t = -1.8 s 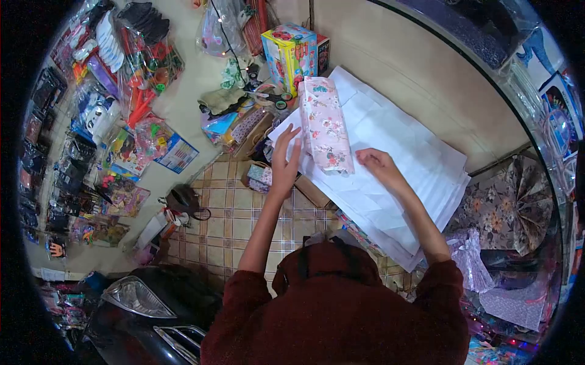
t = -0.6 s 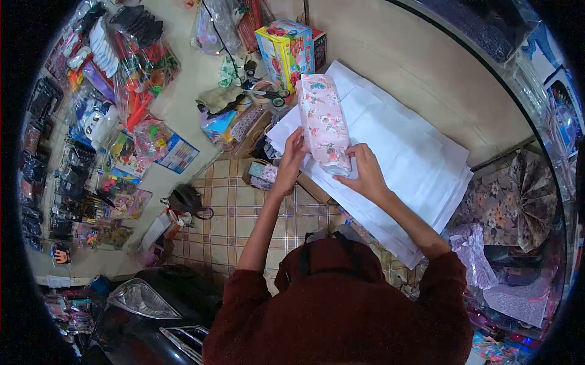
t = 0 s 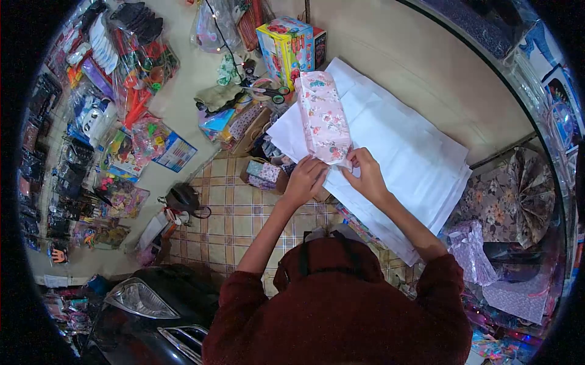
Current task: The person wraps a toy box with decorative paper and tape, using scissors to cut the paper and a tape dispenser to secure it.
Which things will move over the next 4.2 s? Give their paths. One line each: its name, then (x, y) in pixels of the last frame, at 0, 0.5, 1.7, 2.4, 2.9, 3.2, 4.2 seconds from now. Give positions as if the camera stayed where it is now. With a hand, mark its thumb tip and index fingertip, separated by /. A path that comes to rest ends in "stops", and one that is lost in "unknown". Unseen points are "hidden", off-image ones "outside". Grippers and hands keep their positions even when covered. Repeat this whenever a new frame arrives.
left hand: (324, 175)/(326, 167) (327, 176)/(325, 163) (348, 166)/(329, 160) (334, 163)/(327, 162) (333, 161)/(326, 155) (327, 159)/(319, 154) (339, 175)/(332, 164)
right hand: (345, 168)/(351, 157) (349, 168)/(351, 158) (363, 159)/(353, 151) (349, 156)/(337, 133) stops

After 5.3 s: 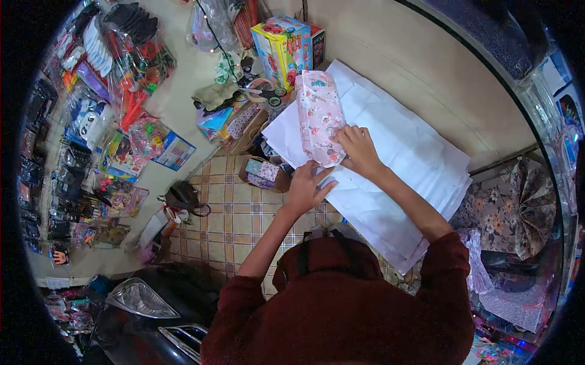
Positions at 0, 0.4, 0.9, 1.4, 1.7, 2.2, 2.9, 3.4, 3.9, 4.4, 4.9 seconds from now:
left hand: (334, 184)/(330, 169) (333, 184)/(330, 169) (331, 185)/(329, 171) (331, 178)/(322, 170) (335, 166)/(339, 155) (331, 166)/(339, 154) (327, 166)/(339, 155) (317, 175)/(322, 158) (314, 161)/(317, 165) (317, 170)/(313, 168) (322, 163)/(320, 165)
right hand: (339, 159)/(333, 138) (352, 154)/(346, 136) (351, 154)/(339, 145) (349, 155)/(339, 148) (346, 155)/(342, 150) (346, 154)/(342, 148) (349, 153)/(345, 149) (349, 157)/(346, 147) (336, 161)/(333, 169) stops

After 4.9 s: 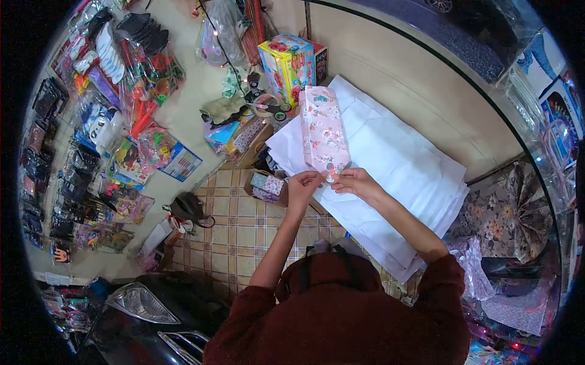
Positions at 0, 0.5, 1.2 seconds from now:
right hand: (334, 176)/(332, 181) (331, 178)/(327, 184) (340, 175)/(339, 166)

